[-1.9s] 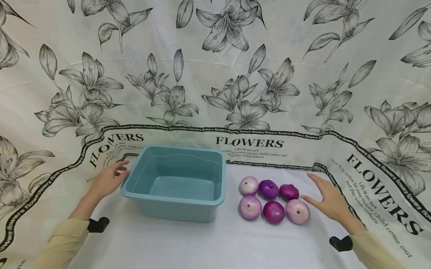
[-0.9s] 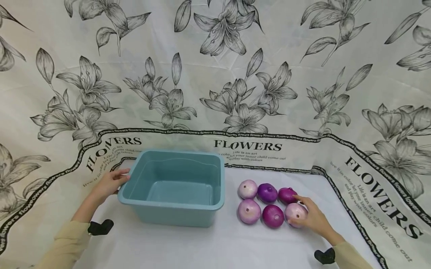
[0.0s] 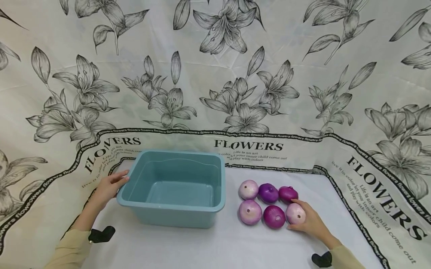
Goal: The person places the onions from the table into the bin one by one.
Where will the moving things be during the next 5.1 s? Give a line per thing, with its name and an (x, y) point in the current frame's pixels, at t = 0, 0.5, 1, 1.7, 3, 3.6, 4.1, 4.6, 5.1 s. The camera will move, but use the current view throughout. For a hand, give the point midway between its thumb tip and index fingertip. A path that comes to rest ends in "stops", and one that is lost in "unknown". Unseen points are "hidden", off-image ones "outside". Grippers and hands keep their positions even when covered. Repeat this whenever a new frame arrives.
pale purple onion: (296, 214) (296, 213) (294, 201) (265, 185) (196, 163) (172, 164) (160, 172) (161, 185) (162, 191)
right hand: (294, 212) (295, 210) (294, 199) (265, 186) (198, 165) (175, 167) (164, 174) (167, 186) (170, 189)

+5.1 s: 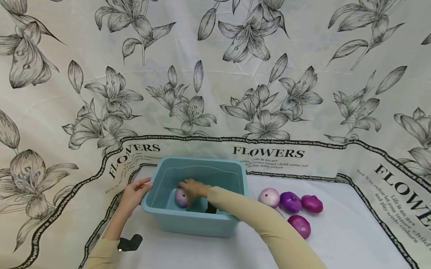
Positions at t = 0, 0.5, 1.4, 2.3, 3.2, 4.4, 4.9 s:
pale purple onion: (272, 223) (272, 223) (272, 223) (272, 221) (267, 222) (257, 175) (219, 161)
right hand: (189, 196) (192, 174) (241, 175) (273, 215) (268, 221) (258, 176) (220, 164)

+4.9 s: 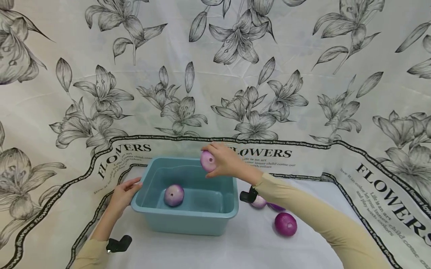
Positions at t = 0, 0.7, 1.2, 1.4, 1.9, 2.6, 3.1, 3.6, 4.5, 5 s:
pale purple onion: (209, 161) (179, 168) (186, 186) (188, 191) (185, 194) (198, 192) stops
right hand: (210, 164) (182, 171) (191, 188) (193, 192) (193, 194) (202, 184) (221, 165) (245, 169) (260, 192) (258, 197)

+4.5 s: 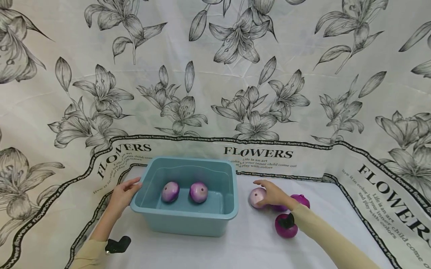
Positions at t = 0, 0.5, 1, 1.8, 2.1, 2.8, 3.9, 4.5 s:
pale purple onion: (257, 197) (256, 198) (252, 200) (250, 185) (249, 182) (246, 158) (190, 172) (182, 180)
right hand: (261, 193) (259, 198) (256, 200) (253, 187) (253, 185) (248, 161) (195, 173) (188, 179)

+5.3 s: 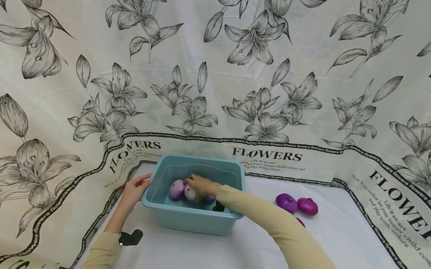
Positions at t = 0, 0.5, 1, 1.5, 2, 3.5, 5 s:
dark magenta onion: (300, 223) (300, 223) (300, 223) (300, 223) (300, 223) (295, 227) (283, 208)
right hand: (197, 193) (198, 194) (198, 182) (211, 172) (243, 178) (294, 220) (280, 207)

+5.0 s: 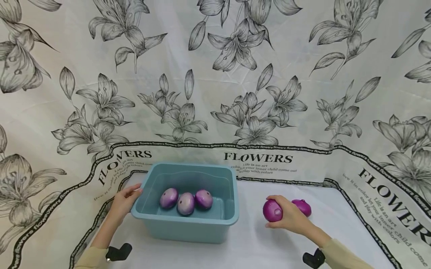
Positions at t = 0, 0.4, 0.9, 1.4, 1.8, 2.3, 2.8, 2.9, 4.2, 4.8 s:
dark magenta onion: (273, 211) (257, 189) (222, 170) (194, 170) (184, 176) (180, 186) (179, 189) (179, 189) (188, 201) (188, 201)
right hand: (272, 210) (257, 189) (222, 171) (198, 173) (188, 179) (185, 188) (185, 189) (185, 189) (220, 164) (257, 173)

